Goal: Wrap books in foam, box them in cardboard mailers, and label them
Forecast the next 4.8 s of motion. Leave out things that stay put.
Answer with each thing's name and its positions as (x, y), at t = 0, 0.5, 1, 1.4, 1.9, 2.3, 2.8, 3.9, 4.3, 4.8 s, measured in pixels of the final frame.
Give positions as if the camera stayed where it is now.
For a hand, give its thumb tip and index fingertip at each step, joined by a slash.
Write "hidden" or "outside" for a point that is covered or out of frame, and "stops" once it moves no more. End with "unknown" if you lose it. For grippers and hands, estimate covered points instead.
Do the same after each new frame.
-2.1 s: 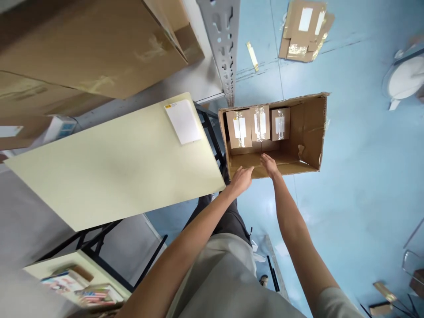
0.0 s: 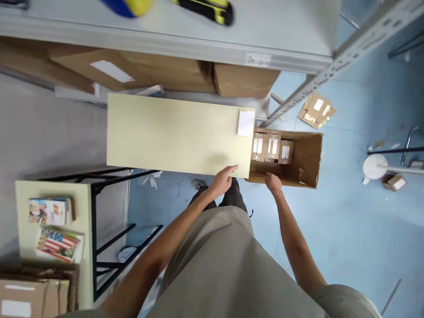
book with American flag cover: (58, 245) (58, 245) (58, 245) (58, 245) (61, 247) (77, 238) (73, 240) (79, 239) (74, 239) (20, 280)
flattened cardboard mailer with white label: (23, 299) (23, 299) (23, 299) (23, 299) (23, 299) (23, 299) (23, 299) (31, 303) (28, 306) (28, 302)
left hand: (229, 176)/(240, 166) (96, 203)/(103, 193) (13, 258)/(22, 250) outside/(14, 266) (43, 263)/(46, 260) (61, 254)/(62, 250) (51, 260)/(52, 254) (33, 292)/(36, 286) (28, 283)/(25, 284) (6, 317)/(18, 306)
right hand: (267, 177)/(266, 174) (140, 181)/(148, 171) outside/(6, 236) outside (45, 248)/(51, 246) (61, 246)/(70, 238) (57, 245)/(65, 238) (58, 247)/(67, 233) (52, 242)/(60, 237) outside/(0, 279)

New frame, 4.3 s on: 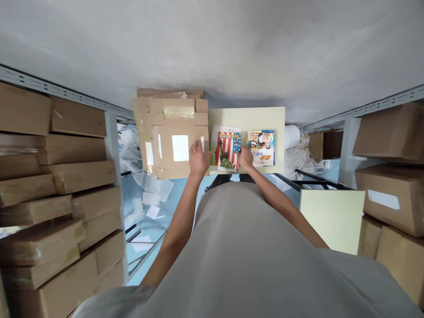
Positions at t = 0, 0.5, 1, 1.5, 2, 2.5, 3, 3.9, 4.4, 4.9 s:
book with American flag cover: (228, 150) (212, 145) (207, 147) (261, 164) (314, 233) (357, 258) (382, 270) (384, 267) (374, 263) (372, 263)
left hand: (210, 153)/(205, 143) (184, 147)/(187, 144) (185, 153)/(186, 146) (244, 164)/(245, 164) (315, 237)/(306, 227) (368, 278)/(351, 261) (401, 288)/(382, 263) (395, 293)/(389, 271) (390, 280)/(369, 259) (385, 295)/(375, 277)
right hand: (237, 151)/(238, 151) (221, 144)/(225, 145) (209, 146)/(217, 149) (269, 178)/(270, 176) (333, 265)/(323, 254) (377, 294)/(370, 281) (419, 317)/(392, 290) (417, 306)/(392, 278) (405, 307)/(383, 279) (389, 287)/(381, 268)

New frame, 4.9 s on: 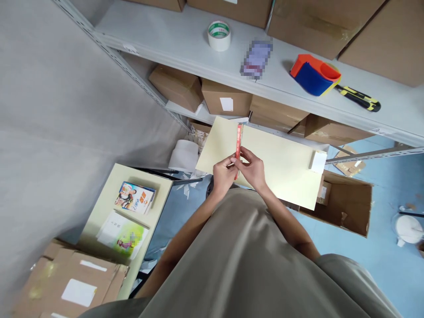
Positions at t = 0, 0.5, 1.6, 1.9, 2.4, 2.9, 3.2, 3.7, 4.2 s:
book with American flag cover: (238, 148) (239, 154) (234, 160) (231, 158) (232, 165) (232, 160) (231, 157) (233, 166) (226, 153)
left hand: (245, 160)/(243, 155) (224, 159)/(226, 158) (221, 164)/(220, 156) (220, 165)/(217, 162) (213, 164)/(212, 164) (214, 164)/(214, 158) (216, 156)/(215, 166) (218, 166)/(221, 164) (217, 156)/(219, 151)
right hand: (233, 156)/(237, 147) (249, 156)/(246, 154) (246, 162)/(241, 161) (244, 161)/(241, 156) (243, 168)/(241, 160) (249, 159)/(246, 156) (248, 156)/(247, 162) (250, 161)/(246, 164) (232, 154)/(234, 151)

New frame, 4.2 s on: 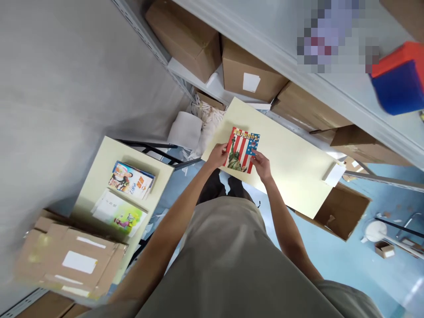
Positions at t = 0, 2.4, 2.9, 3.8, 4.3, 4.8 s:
book with American flag cover: (241, 150) hidden hidden (242, 133) stops
white foam wrap sheet: hidden (215, 138) (214, 136) (125, 94) hidden (282, 151)
right hand: (250, 155)/(250, 149) (223, 135)/(225, 134) (223, 134)/(226, 132) (141, 84)/(161, 89) unknown

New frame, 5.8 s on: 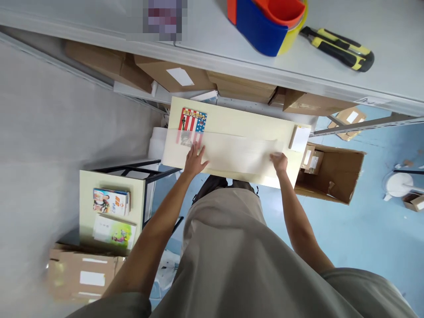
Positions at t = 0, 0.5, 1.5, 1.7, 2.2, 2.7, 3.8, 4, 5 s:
book with American flag cover: (191, 127) (191, 127) (190, 114) (202, 113) (253, 155) (246, 152) (244, 151) stops
white foam wrap sheet: (222, 153) (217, 153) (214, 151) (223, 152) (223, 152) (223, 152) (212, 149) (210, 149) (207, 150)
left hand: (209, 161)/(204, 146) (196, 150)/(197, 141) (186, 112)/(184, 111) (195, 117)/(193, 115) (247, 150)/(242, 153) (237, 149)/(236, 149) (235, 150)/(234, 150) (238, 151)/(236, 154) (254, 168)/(251, 161)
right hand: (271, 154)/(274, 154) (219, 149)/(219, 152) (201, 151)/(201, 154) (214, 146)/(213, 146) (260, 158)/(259, 160) (261, 158)/(261, 159) (250, 155)/(248, 157) (240, 156)/(239, 156) (251, 154)/(252, 156)

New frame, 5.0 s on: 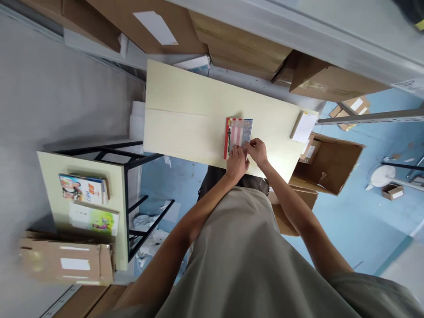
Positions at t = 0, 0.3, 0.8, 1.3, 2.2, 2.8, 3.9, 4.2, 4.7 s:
book with American flag cover: (238, 139) (235, 139) (212, 138) (210, 137) (188, 115) (243, 136) stops
white foam wrap sheet: (195, 136) (192, 138) (182, 135) (177, 135) (173, 118) (220, 132) (216, 135) (216, 135) (212, 132)
yellow and black utility knife: (413, 11) (413, 11) (413, 11) (413, 11) (413, 11) (413, 11) (369, 46) (266, 132) (235, 135)
left hand: (250, 159)/(246, 151) (238, 159)/(240, 152) (204, 154)/(203, 157) (200, 156)/(197, 156) unknown
right hand: (247, 144)/(248, 145) (245, 134)/(241, 128) (210, 125)/(209, 116) (208, 124)/(207, 116) (195, 121)/(201, 119) (253, 140)/(254, 138) (363, 69)/(380, 40) (265, 140)/(268, 134) (232, 141)/(236, 135)

